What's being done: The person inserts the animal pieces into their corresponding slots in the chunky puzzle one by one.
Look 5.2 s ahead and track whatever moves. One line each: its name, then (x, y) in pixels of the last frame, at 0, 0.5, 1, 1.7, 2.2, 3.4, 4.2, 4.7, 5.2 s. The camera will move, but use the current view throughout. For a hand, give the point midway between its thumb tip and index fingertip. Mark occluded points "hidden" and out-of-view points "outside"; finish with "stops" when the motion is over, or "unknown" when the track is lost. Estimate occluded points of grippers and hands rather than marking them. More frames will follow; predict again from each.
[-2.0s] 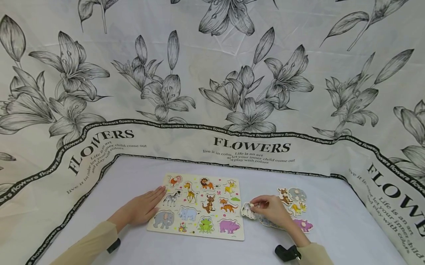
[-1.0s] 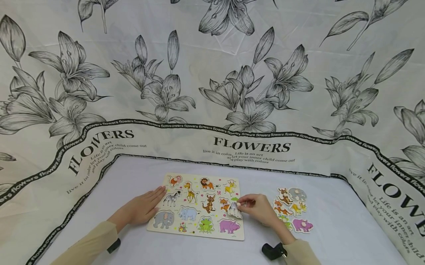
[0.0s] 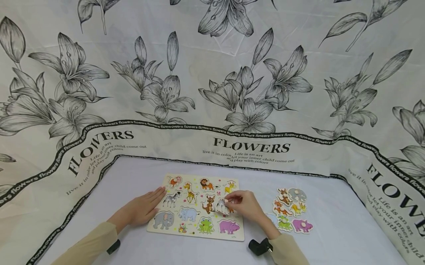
zebra puzzle piece: (222, 207) (216, 204) (209, 201) (198, 200) (192, 200) (179, 199) (174, 200) (171, 201) (170, 200)
right hand: (231, 201) (225, 198) (218, 196) (208, 194) (202, 194) (189, 193) (184, 193) (181, 193) (180, 194)

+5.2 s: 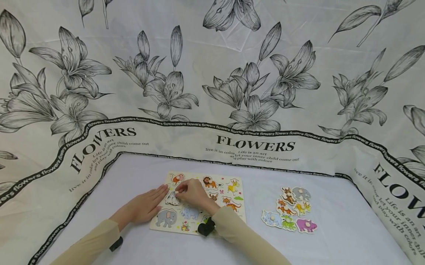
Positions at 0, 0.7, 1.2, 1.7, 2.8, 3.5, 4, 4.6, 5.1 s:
right hand: (183, 192) (182, 193) (181, 193) (181, 193) (185, 190) (195, 188) (204, 187) (217, 185) (227, 185)

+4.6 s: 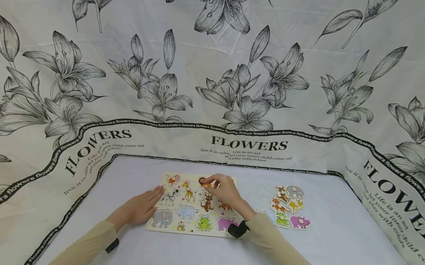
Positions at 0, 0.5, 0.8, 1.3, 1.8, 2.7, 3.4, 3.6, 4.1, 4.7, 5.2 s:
right hand: (212, 184) (222, 184) (229, 184) (239, 184) (250, 183) (271, 183) (281, 180) (283, 181) (289, 185) (295, 188) (298, 188)

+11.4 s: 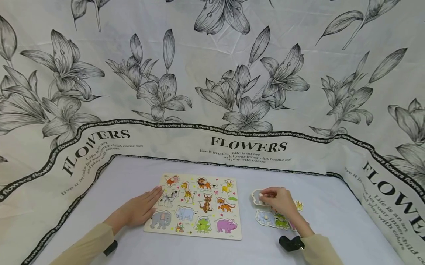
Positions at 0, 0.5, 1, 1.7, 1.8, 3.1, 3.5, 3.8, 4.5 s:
gray elephant puzzle piece: (260, 197) (253, 198) (244, 198) (233, 200) (230, 200) (210, 208) (205, 209) (200, 212) (190, 215)
right hand: (266, 195) (259, 196) (250, 196) (239, 198) (237, 199) (217, 206) (211, 207) (207, 209) (197, 212)

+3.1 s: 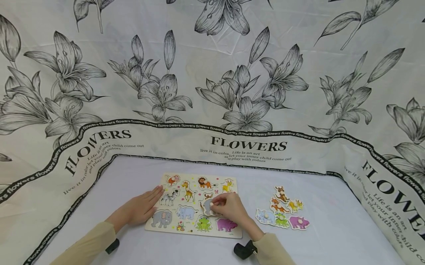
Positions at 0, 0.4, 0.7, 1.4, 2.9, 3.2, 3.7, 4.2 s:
gray elephant puzzle piece: (211, 207) (206, 208) (201, 210) (191, 214) (171, 217) (167, 218) (164, 218) (161, 219)
right hand: (218, 205) (212, 206) (207, 208) (198, 211) (179, 214) (175, 214) (172, 214) (169, 215)

